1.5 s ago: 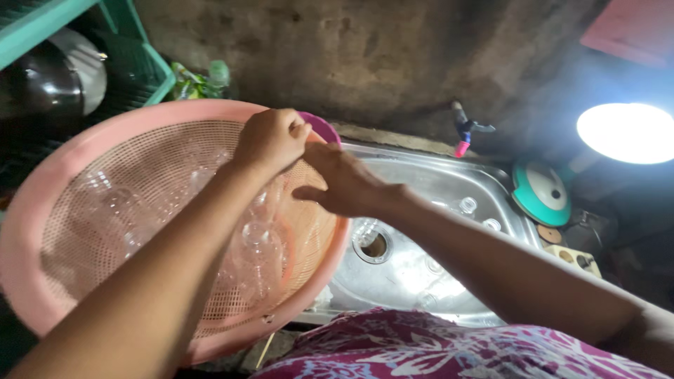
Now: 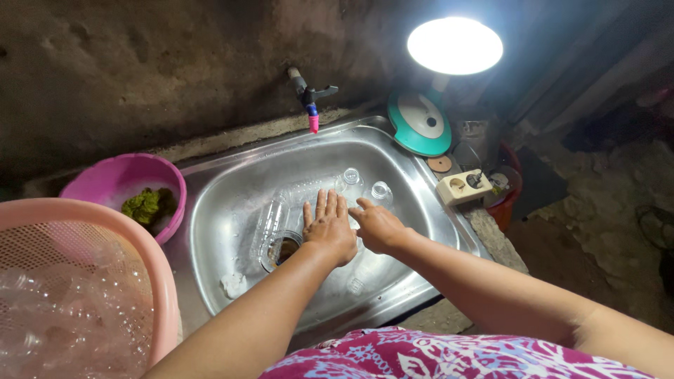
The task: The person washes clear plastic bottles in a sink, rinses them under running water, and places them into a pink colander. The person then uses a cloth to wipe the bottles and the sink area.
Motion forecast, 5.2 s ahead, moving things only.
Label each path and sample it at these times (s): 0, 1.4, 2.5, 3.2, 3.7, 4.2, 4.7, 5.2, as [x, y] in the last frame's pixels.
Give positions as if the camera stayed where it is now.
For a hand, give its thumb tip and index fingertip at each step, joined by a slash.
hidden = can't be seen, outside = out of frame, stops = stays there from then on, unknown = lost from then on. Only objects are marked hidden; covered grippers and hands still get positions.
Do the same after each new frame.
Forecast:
clear plastic bottle: hidden [248, 142] [32, 325] [111, 311] [118, 325] hidden hidden hidden
left hand: [353, 231]/[338, 194] [277, 149]/[203, 78] [66, 323]/outside [125, 305]/[61, 270] [141, 293]/[83, 258] [223, 219]/[203, 191] [315, 211]/[283, 180] [351, 202]/[329, 172]
right hand: [356, 233]/[347, 208] [222, 126]/[235, 56] outside [75, 311]/[37, 269] [103, 305]/[80, 244] [215, 221]/[202, 198] [330, 199]/[325, 170] [344, 188]/[341, 163]

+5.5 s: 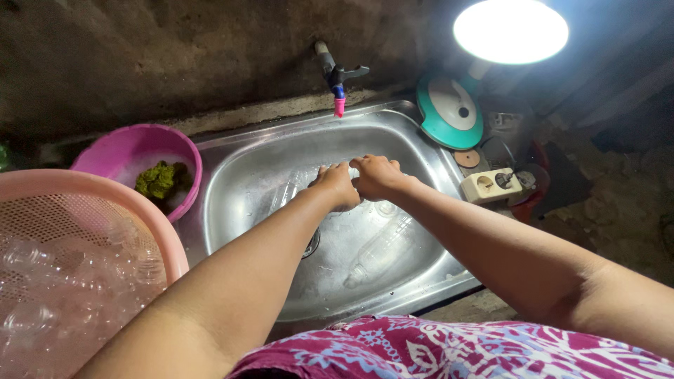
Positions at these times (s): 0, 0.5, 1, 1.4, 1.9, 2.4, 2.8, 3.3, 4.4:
clear plastic bottle: [354, 176] [349, 189] [340, 191] [324, 228] [327, 225] [328, 228] [327, 227] [331, 228] [84, 164]
left hand: [363, 199]/[343, 165] [352, 203]/[333, 180] [354, 222]/[330, 188] [329, 250]/[306, 217] [331, 257]/[310, 231] [335, 258]/[308, 241] [331, 240]/[305, 237] [329, 226]/[316, 222] [141, 161]/[59, 122]
right hand: [354, 186]/[352, 164] [363, 184]/[351, 178] [345, 194]/[333, 174] [326, 249]/[318, 212] [343, 259]/[328, 225] [353, 246]/[332, 212] [344, 256]/[338, 217] [342, 243]/[339, 206] [116, 210]/[98, 117]

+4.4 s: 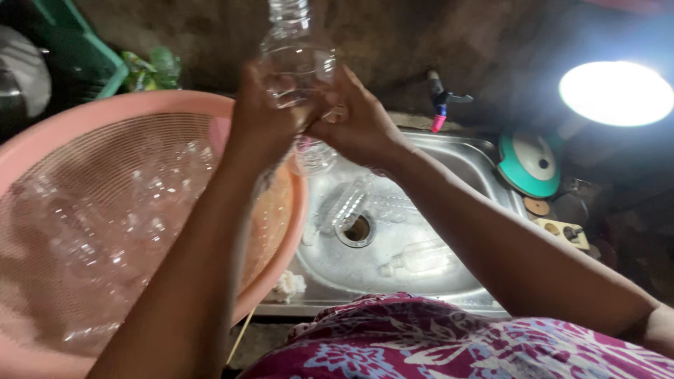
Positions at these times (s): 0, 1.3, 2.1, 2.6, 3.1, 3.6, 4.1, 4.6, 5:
clear plastic bottle: [302, 89] [182, 222] [199, 222] [199, 222] [199, 222] [199, 222] hidden hidden hidden
clear plastic bottle: [347, 206] [347, 206] [347, 206] [347, 206] [352, 202] [358, 198] [352, 213] [357, 216] [365, 200]
left hand: [332, 99]/[280, 64] [217, 216]/[153, 172] [286, 115]/[287, 108] [378, 164]/[374, 127] [385, 196]/[365, 170] [373, 206]/[353, 188] [359, 204]/[345, 203] [369, 204]/[361, 208] [387, 188]/[370, 192]
right hand: [298, 129]/[312, 66] [195, 252]/[206, 172] [292, 170]/[300, 174] [374, 189]/[382, 145] [390, 208]/[407, 172] [377, 213]/[387, 186] [363, 211]/[374, 212] [361, 212]/[369, 217] [367, 198]/[379, 198]

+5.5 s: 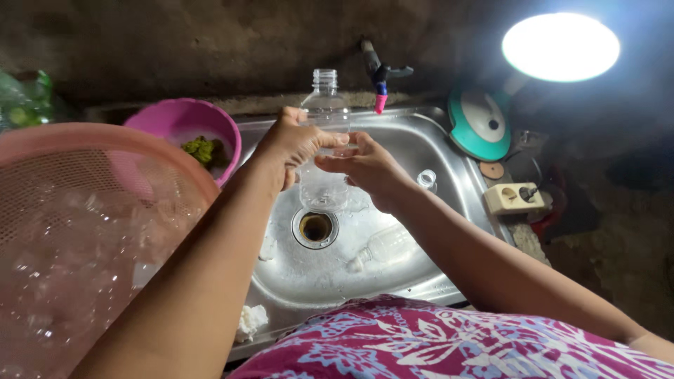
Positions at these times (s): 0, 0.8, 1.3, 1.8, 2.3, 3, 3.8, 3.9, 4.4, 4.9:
clear plastic bottle: [324, 142] [13, 121] outside outside outside hidden hidden hidden hidden hidden
left hand: [346, 139]/[310, 119] [99, 137]/outside outside outside outside outside [363, 167]/[341, 151] [369, 179]/[349, 162] [381, 251]/[356, 221] [378, 261]/[364, 230]
right hand: [320, 160]/[337, 140] [135, 206]/[154, 141] [105, 261]/[105, 194] [73, 274]/[41, 218] [85, 281]/[69, 232] [100, 266]/[87, 205] [370, 183]/[377, 171] [379, 187]/[386, 175] [384, 230]/[389, 206] [385, 245]/[378, 211]

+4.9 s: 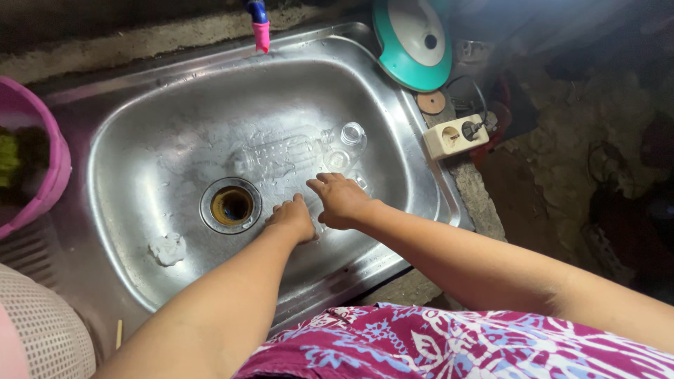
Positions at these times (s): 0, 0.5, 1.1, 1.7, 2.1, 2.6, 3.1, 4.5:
clear plastic bottle: [332, 214] [327, 207] [300, 170] [73, 110] outside outside outside outside
left hand: [318, 238]/[297, 202] [305, 225]/[299, 203] [286, 138]/[267, 134] [170, 172]/[52, 51] outside outside outside [218, 207]/[214, 161]
right hand: [323, 221]/[309, 181] [334, 211]/[307, 189] [294, 188]/[307, 144] [59, 123]/[92, 26] unknown

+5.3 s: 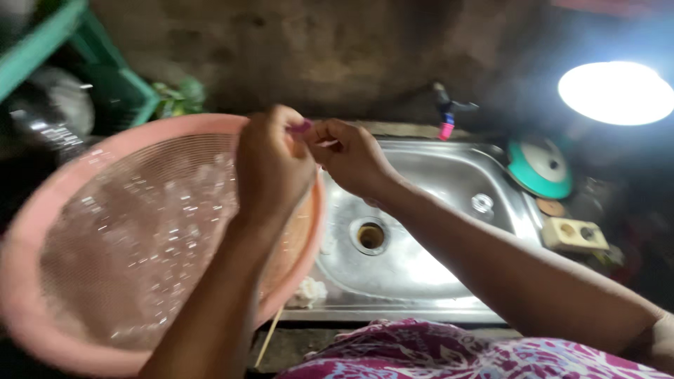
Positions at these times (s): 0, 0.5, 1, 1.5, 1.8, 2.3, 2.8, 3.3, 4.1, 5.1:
pink and purple cloth bunch: hidden outside outside [106, 128] [108, 136] outside outside outside [19, 247] [269, 152]
left hand: [297, 134]/[296, 122] outside outside [118, 122]/[107, 122] [124, 150]/[120, 155] outside outside outside outside [290, 112]/[300, 122]
right hand: [311, 151]/[306, 144] [119, 158]/[119, 144] [127, 177]/[125, 166] [131, 80]/[117, 122] [125, 118]/[116, 123] outside outside outside [9, 191]/[18, 196] [292, 108]/[272, 126]

